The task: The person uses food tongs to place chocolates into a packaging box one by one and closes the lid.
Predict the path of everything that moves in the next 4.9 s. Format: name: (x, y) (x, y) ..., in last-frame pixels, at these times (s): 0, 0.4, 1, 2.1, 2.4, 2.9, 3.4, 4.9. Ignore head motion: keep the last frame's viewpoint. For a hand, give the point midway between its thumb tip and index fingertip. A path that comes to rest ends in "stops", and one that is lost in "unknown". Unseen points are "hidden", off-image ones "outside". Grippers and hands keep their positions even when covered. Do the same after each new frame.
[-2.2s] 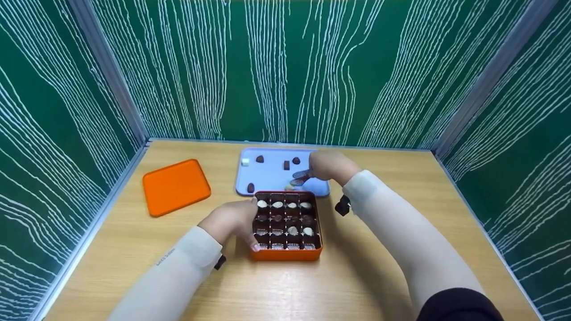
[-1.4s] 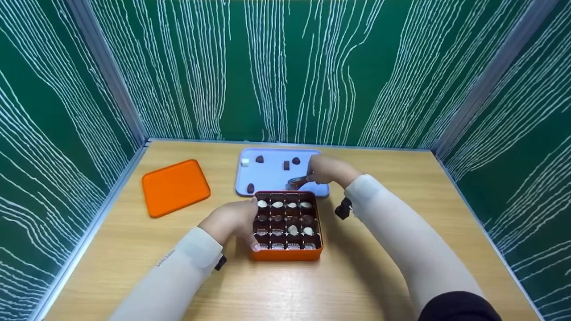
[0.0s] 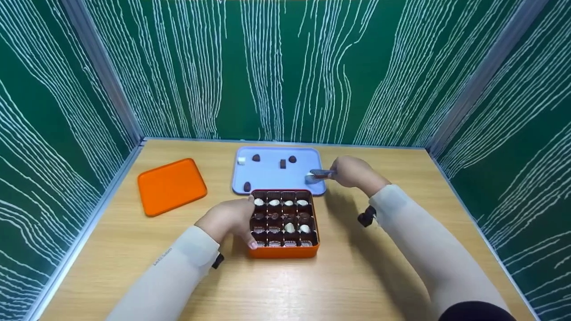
metal food tongs: (325, 173) (311, 180) (291, 213) (290, 177) (271, 156) (255, 158) (293, 168) (303, 168)
rounded white chocolate: (310, 175) (292, 181) (275, 218) (276, 226) stops
square white chocolate: (241, 160) (241, 160) (241, 160) (241, 160) (241, 160) (240, 158) (276, 171) (291, 170)
right hand: (343, 178) (330, 183) (312, 210) (307, 182) (288, 162) (273, 159) (308, 168) (319, 170)

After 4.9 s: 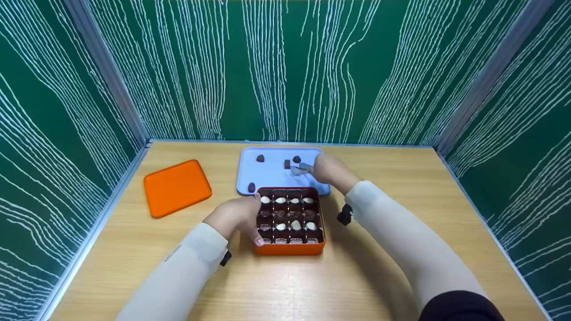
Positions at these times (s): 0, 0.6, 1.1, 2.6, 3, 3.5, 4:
metal food tongs: (307, 169) (309, 171) (308, 174) (313, 181) (321, 171) (328, 171) (326, 173)
square white chocolate: (295, 170) (298, 174) hidden (296, 184) (310, 173) stops
right hand: (324, 171) (327, 172) (328, 175) (333, 182) (340, 173) stops

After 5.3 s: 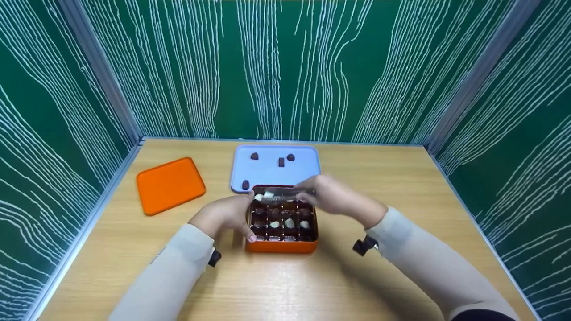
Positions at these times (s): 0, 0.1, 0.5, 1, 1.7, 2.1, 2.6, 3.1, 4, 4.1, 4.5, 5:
metal food tongs: (289, 193) (285, 203) (279, 212) (280, 211) (299, 167) (290, 162) (303, 164) (326, 201) (328, 225) (327, 224) (326, 221) (317, 170)
square white chocolate: (269, 194) (263, 205) (259, 217) (257, 223) stops
rectangular dark chocolate: (281, 161) (281, 161) (281, 161) (281, 161) (281, 161) (280, 161) (289, 164) (305, 206) (306, 231) (305, 231) (306, 238) (306, 238)
right hand: (307, 194) (302, 201) (295, 210) (295, 207) (314, 169) (307, 168) (322, 171) (345, 202) (349, 226) (349, 226) (345, 223) (333, 174)

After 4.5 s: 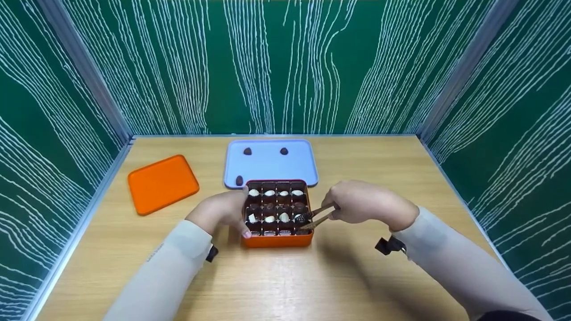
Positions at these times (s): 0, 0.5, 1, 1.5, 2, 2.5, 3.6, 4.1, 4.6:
metal food tongs: (321, 214) (311, 163) (296, 151) (301, 153) (312, 200) (311, 222) (310, 212) (277, 163) (249, 176)
rounded dark chocolate: (284, 151) (284, 151) (285, 150) (288, 152) (292, 202) (288, 226) (286, 232) stops
right hand: (339, 215) (327, 167) (312, 157) (316, 158) (328, 199) (330, 221) (329, 210) (295, 169) (265, 175)

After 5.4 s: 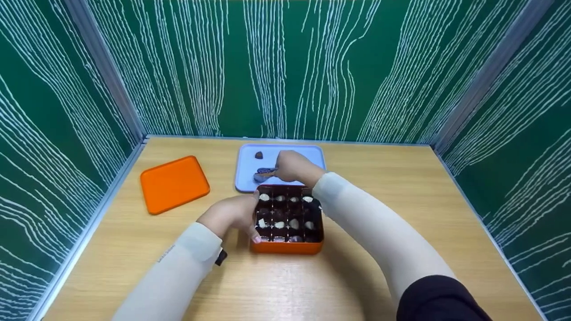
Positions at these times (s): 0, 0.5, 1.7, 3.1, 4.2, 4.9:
metal food tongs: (269, 172) (300, 184) (294, 227) (268, 154) (293, 201) (284, 228)
oval dark chocolate: (260, 176) (286, 186) (280, 233) (280, 238) stops
heart-shaped dark chocolate: (259, 155) (259, 155) (259, 155) (260, 154) (273, 202) (264, 231)
right hand: (285, 176) (317, 187) (320, 225) (284, 159) (311, 206) (302, 228)

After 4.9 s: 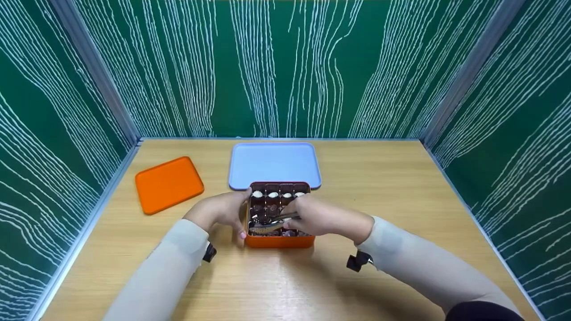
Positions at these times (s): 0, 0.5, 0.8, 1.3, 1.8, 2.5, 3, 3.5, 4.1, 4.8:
metal food tongs: (275, 222) (273, 224) (285, 206) (343, 171) (353, 162) (352, 163) (359, 168) stops
orange box lid: (170, 185) (170, 185) (170, 185) (170, 185) (170, 185) (170, 185) (170, 185) (170, 185) (168, 182) (170, 167)
left hand: (261, 209) (260, 209) (260, 210) (261, 209) (263, 210) (262, 209) (262, 210) (265, 210) (208, 193) (197, 174)
right hand: (293, 221) (291, 221) (306, 208) (357, 174) (370, 164) (368, 166) (325, 176) (321, 186) stops

